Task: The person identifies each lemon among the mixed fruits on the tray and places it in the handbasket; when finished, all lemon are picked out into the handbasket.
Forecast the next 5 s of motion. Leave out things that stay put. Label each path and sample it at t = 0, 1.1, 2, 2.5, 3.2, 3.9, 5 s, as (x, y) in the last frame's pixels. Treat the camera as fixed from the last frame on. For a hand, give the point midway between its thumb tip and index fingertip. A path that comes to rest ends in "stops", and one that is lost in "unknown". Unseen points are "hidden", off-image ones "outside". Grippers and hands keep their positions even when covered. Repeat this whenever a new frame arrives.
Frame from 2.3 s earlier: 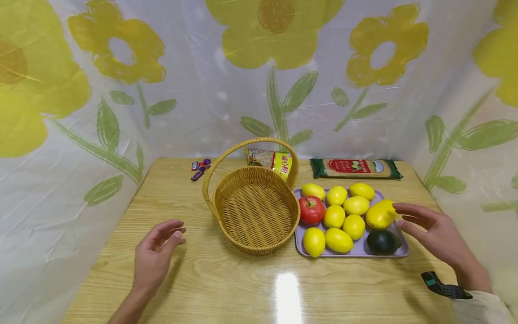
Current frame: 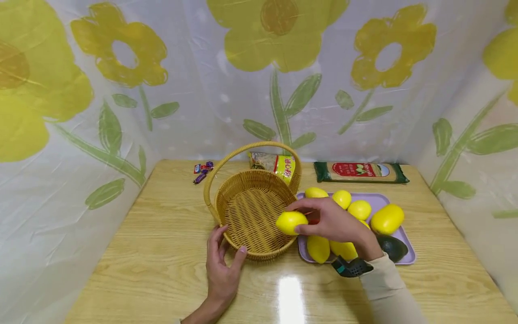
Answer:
yellow lemon: (291, 222) (256, 196) stops
yellow lemon: (359, 211) (359, 211) (357, 201) (288, 226) (237, 227) stops
yellow lemon: (342, 199) (342, 199) (342, 199) (342, 199) (342, 199) (341, 202) (269, 238)
right hand: (284, 219) (350, 206) (347, 200) (280, 223) (333, 191) (334, 198) (265, 230)

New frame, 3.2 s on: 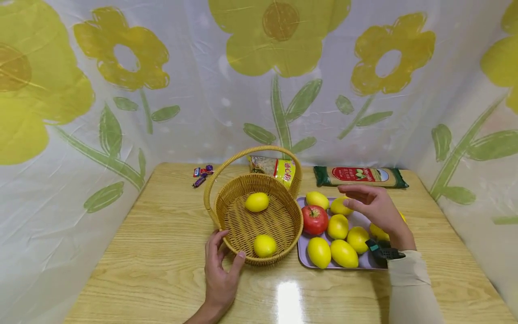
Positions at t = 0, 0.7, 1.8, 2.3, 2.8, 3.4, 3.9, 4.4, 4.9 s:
yellow lemon: (341, 206) (341, 206) (270, 243) (236, 222) stops
yellow lemon: (316, 201) (316, 201) (316, 201) (316, 201) (314, 200) (304, 213) (261, 245) (265, 244) (265, 244)
right hand: (334, 196) (334, 202) (265, 234) (312, 193) (309, 196) (299, 207) (256, 240) (326, 236) (341, 254)

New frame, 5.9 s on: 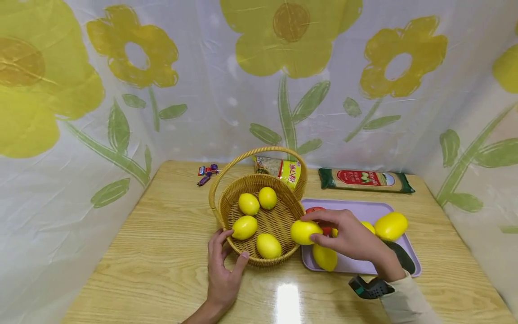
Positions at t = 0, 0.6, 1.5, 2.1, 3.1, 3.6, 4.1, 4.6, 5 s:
yellow lemon: (306, 232) (265, 241) (269, 218) stops
yellow lemon: (325, 256) (325, 256) (325, 256) (327, 248) (277, 241) (259, 250) stops
yellow lemon: (365, 232) (365, 232) (365, 232) (365, 232) (365, 232) (365, 232) (363, 237) (357, 249) (347, 254)
right hand: (299, 229) (259, 237) (328, 250) (316, 244) (273, 235) (354, 228) (351, 230) (350, 246) (340, 252)

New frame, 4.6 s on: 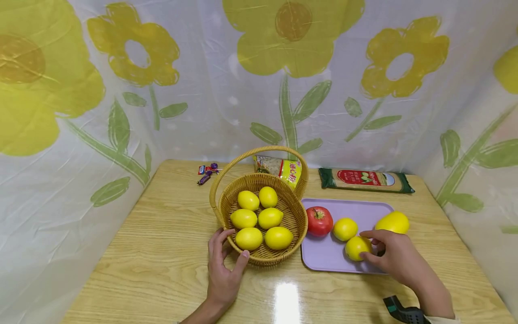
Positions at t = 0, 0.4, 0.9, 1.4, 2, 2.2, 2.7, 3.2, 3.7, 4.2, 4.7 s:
yellow lemon: (358, 248) (347, 253) (340, 252) (280, 242) (279, 235) stops
yellow lemon: (345, 229) (345, 229) (345, 229) (345, 229) (345, 229) (345, 229) (349, 232) (350, 225) (299, 227) (288, 221) (288, 220)
right hand: (351, 246) (340, 251) (332, 248) (272, 239) (281, 228) (318, 221) (343, 225) (340, 221) (292, 221) (279, 220) (284, 218)

